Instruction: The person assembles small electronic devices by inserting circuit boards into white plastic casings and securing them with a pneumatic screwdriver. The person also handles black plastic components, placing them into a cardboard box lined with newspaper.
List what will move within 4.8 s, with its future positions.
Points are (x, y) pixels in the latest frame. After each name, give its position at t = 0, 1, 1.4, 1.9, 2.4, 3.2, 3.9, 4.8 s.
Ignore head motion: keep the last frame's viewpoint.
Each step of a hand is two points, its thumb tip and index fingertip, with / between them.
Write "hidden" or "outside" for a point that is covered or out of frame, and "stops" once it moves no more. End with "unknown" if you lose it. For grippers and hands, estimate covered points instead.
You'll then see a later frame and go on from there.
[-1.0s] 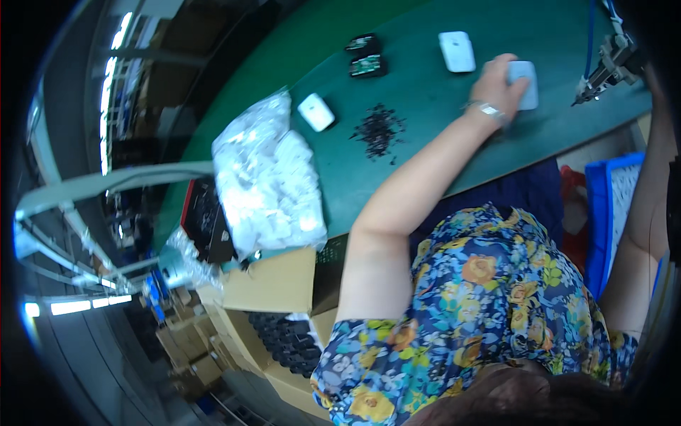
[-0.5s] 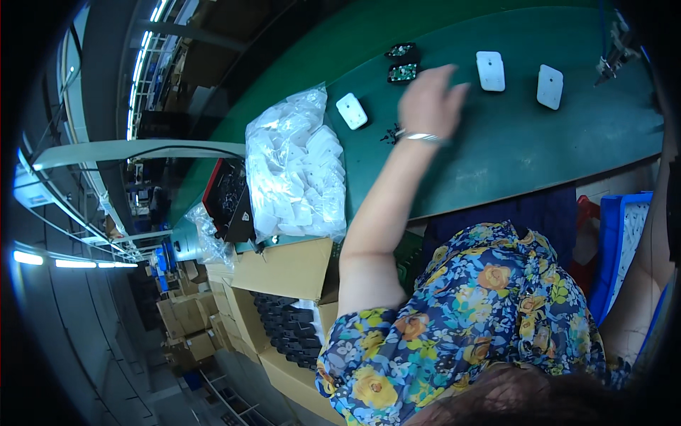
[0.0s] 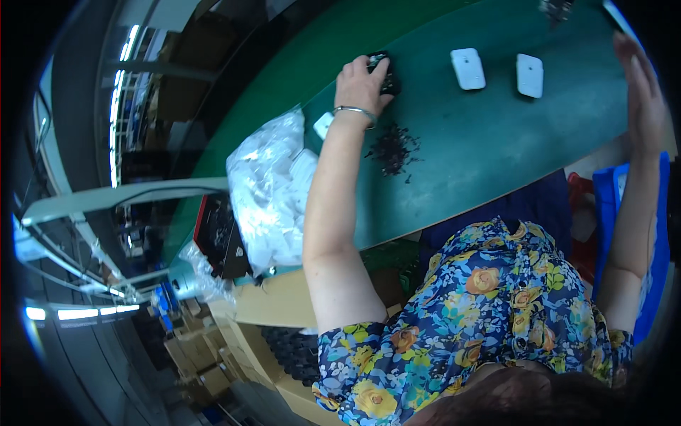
black housing with green circuit board: (385, 82) (514, 211) (536, 211) (535, 214) (560, 212) (527, 198) (547, 176) (535, 143)
white plastic cover: hidden hidden hidden (636, 179) (600, 191) (558, 187) (555, 188) (524, 168)
left hand: (381, 100)/(382, 66) (493, 236)/(503, 188) (515, 237)/(524, 189) (517, 240)/(527, 193) (558, 206)/(562, 190) (515, 169)/(526, 169) (546, 193)/(551, 165) (522, 180)/(516, 133)

